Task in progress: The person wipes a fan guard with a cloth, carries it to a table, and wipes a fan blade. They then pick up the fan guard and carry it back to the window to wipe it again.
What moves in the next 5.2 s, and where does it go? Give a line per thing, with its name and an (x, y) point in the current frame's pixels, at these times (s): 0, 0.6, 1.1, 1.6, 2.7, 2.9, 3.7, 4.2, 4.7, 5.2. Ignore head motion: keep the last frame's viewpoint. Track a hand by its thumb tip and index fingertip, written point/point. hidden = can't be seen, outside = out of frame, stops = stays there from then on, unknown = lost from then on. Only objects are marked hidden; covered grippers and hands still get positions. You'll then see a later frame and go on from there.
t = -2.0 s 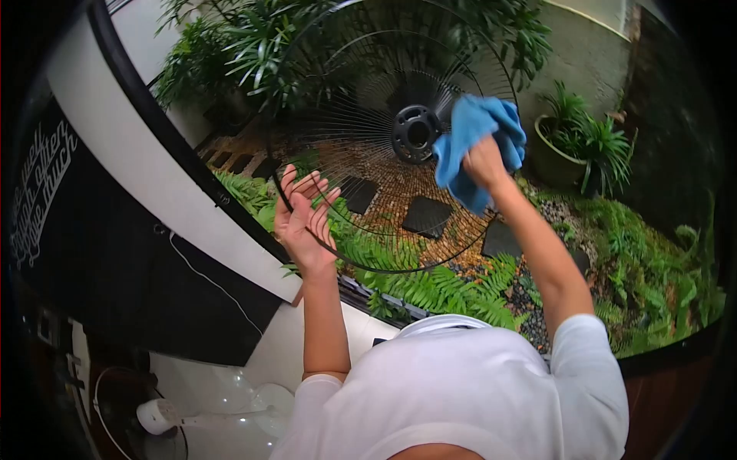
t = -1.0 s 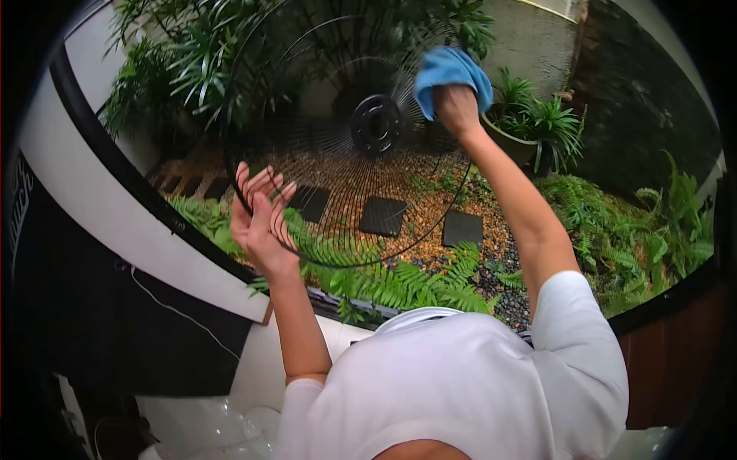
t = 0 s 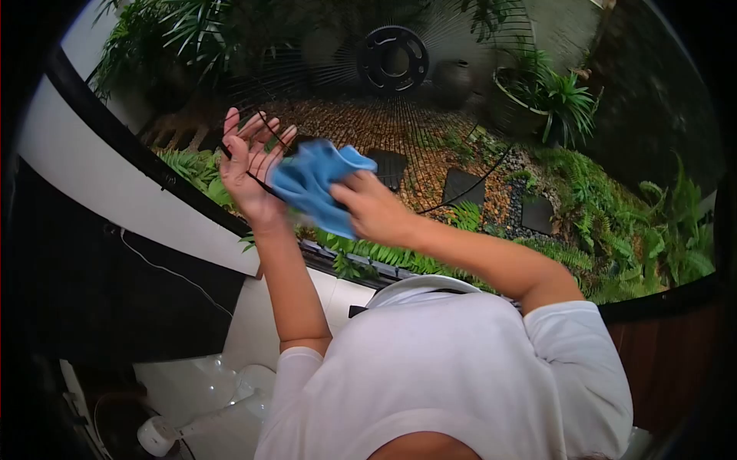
black wire fan guard: (393, 60) (407, 70) (408, 46) (395, 62) (528, 87) (550, 58) (522, 90) (529, 170) (567, 142) (544, 145)
blue cleaning cloth: (319, 184) outside outside (339, 166) (594, 108) (578, 134) (591, 145) (570, 224) (563, 149) (538, 150)
left hand: (226, 135)/(238, 108) (268, 133)/(241, 81) (210, 149)/(166, 70) (309, 106)/(285, 47) outside outside (418, 94)/(455, 117) (471, 144)/(476, 128) (532, 177)/(512, 110) (511, 192)/(489, 127)
right hand: (341, 207)/(327, 190) outside outside (323, 156)/(319, 148) (614, 113)/(615, 105) (594, 136)/(596, 133) (582, 148)/(590, 140) (572, 248)/(573, 228) (549, 191)/(558, 150) (524, 178)/(530, 139)

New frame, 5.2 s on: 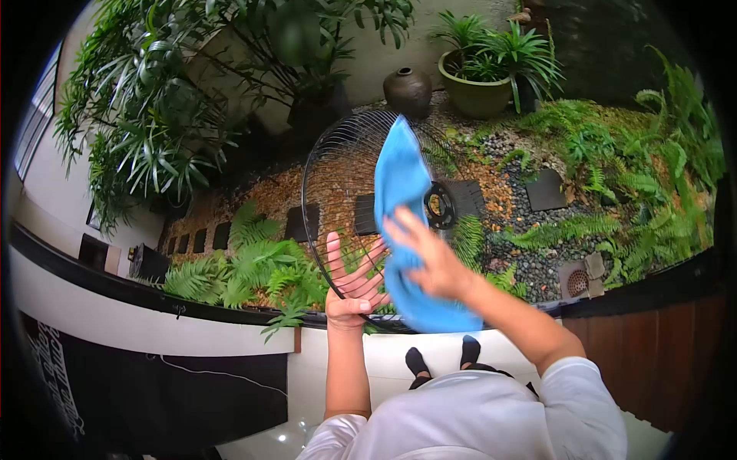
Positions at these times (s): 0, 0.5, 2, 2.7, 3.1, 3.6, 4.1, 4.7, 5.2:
black wire fan guard: (420, 207) (410, 242) (358, 256) (320, 216) (287, 246) (362, 279) (411, 208) (415, 186) (365, 194)
blue cleaning cloth: (409, 224) (394, 161) (331, 231) (215, 290) (214, 255) (437, 196) (479, 157) (361, 209) (369, 175)
left hand: (367, 309)/(333, 233) (370, 323)/(356, 250) (316, 315)/(333, 267) (213, 298)/(206, 255) (220, 285)/(225, 257) (274, 283)/(295, 277) (272, 223)/(307, 216) (283, 206)/(305, 193) (258, 233)/(276, 221)
right hand: (397, 272)/(387, 220) (365, 143)/(362, 145) (326, 221)/(299, 203) (184, 252)/(184, 242) (197, 220)/(179, 216) (429, 171)/(417, 165) (511, 124)/(485, 122) (389, 249)/(373, 235) (358, 208)/(345, 195)

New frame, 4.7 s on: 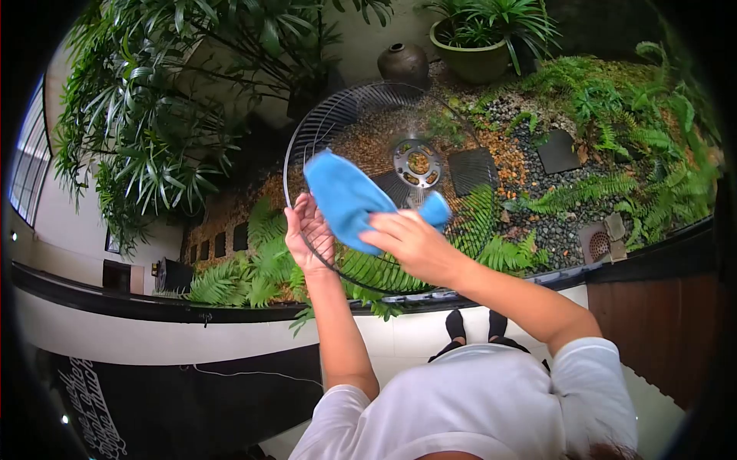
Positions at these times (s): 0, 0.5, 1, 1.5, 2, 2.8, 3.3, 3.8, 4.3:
black wire fan guard: (412, 168) (360, 185) (356, 189) (347, 204) (345, 206) (349, 203) (357, 209) (351, 209) (338, 200)
blue cleaning cloth: (355, 204) (358, 167) (336, 176) (347, 201) (348, 202) (366, 186) (382, 159) (357, 193) (366, 153)
left hand: (281, 208)/(300, 193) (260, 240)/(275, 226) (254, 253)/(265, 238) (251, 251)/(263, 238) (240, 251)/(254, 238) (237, 252)/(252, 240) (238, 256)/(256, 244) (250, 252)/(262, 240) (241, 260)/(251, 249)
right hand: (389, 240)/(370, 229) (352, 202)/(335, 191) (318, 214)/(312, 205) (353, 223)/(340, 219) (363, 209)/(354, 202) (370, 199)/(362, 194) (388, 145)/(385, 133) (343, 160)/(340, 155) (375, 161)/(369, 154)

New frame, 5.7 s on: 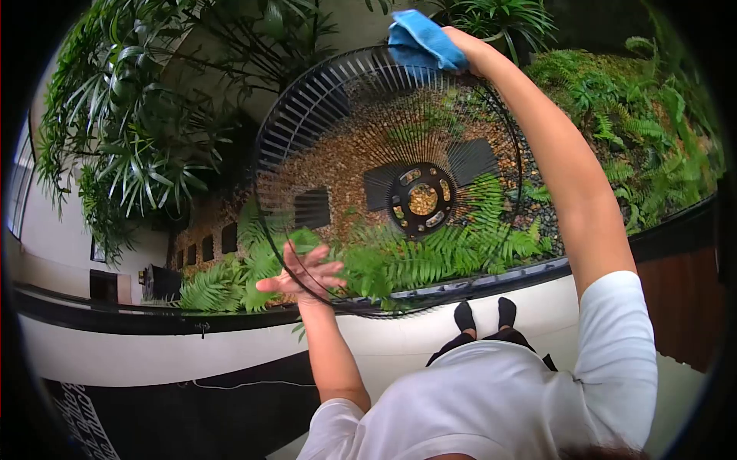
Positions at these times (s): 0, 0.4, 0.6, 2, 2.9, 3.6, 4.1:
black wire fan guard: (417, 195) (416, 204) (413, 196) (399, 211) (392, 227) (405, 216) (403, 226)
blue cleaning cloth: (423, 44) (423, 76) (392, 101) (409, 176) (417, 278) (418, 151) (404, 287)
left hand: (258, 281)/(287, 228) (293, 282)/(293, 243) (300, 275)/(296, 234) (310, 266)/(311, 230) (339, 258)/(343, 232) (340, 267)/(346, 230) (390, 250)/(389, 230)
right hand: (412, 26)/(414, 42) (440, 42)/(431, 35) (400, 119)/(395, 99) (422, 192)/(410, 186) (422, 262)/(416, 254) (422, 143)/(417, 130) (397, 271)/(396, 276)

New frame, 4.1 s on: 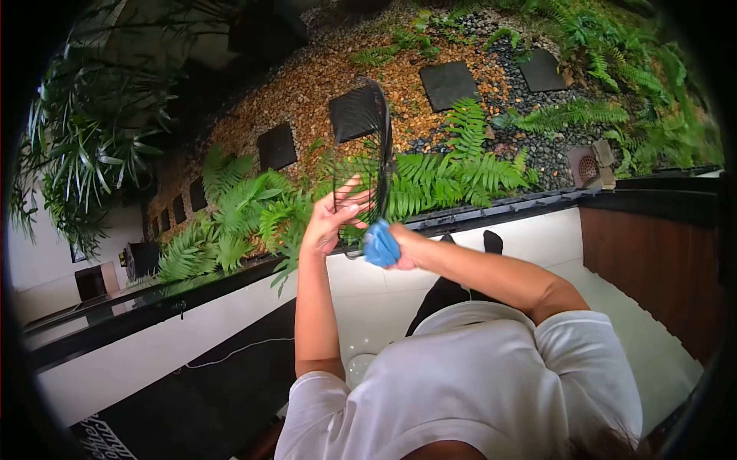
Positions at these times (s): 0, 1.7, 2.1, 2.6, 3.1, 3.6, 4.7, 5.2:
black wire fan guard: (374, 170) (368, 212) (490, 261) (559, 441) outside hidden (294, 122) (213, 310)
blue cleaning cloth: (381, 244) (363, 141) (504, 230) outside outside outside (572, 165) hidden
left hand: (359, 204)/(357, 176) (338, 200)/(345, 193) (437, 226)/(444, 222) outside unknown
right hand: (371, 224)/(371, 232) (378, 120)/(378, 104) (438, 217)/(467, 221) unknown

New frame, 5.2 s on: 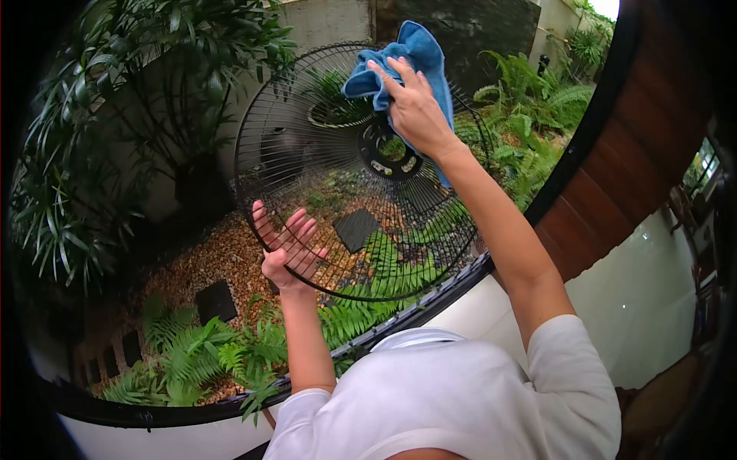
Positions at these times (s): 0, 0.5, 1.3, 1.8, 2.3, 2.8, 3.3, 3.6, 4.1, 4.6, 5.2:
black wire fan guard: (387, 153) (379, 177) (369, 186) (384, 159) (421, 186) (407, 171) (397, 207) (400, 200) (408, 195) (405, 189) (411, 175)
blue cleaning cloth: (405, 78) (368, 212) (397, 183) (363, 197) (460, 184) (486, 213) (458, 236) (470, 230) (434, 145) (405, 162) (392, 187)
left hand: (279, 255)/(259, 202) (284, 246)/(274, 200) (308, 245)/(294, 193) (322, 223)/(302, 172) (354, 270)/(381, 229) (362, 262)/(396, 256) (309, 234)/(335, 227) (339, 235)/(338, 215) (334, 213)/(344, 205) (356, 216)/(351, 195) (346, 208)/(346, 187)
right hand: (396, 93)/(376, 60) (383, 234)/(355, 230) (394, 199)/(393, 197) (364, 186)/(355, 170) (493, 146)/(460, 161) (513, 177)/(512, 183) (472, 226)/(468, 217) (476, 210)/(474, 206) (455, 114)/(450, 104) (411, 165)/(410, 158) (382, 197)/(382, 195)

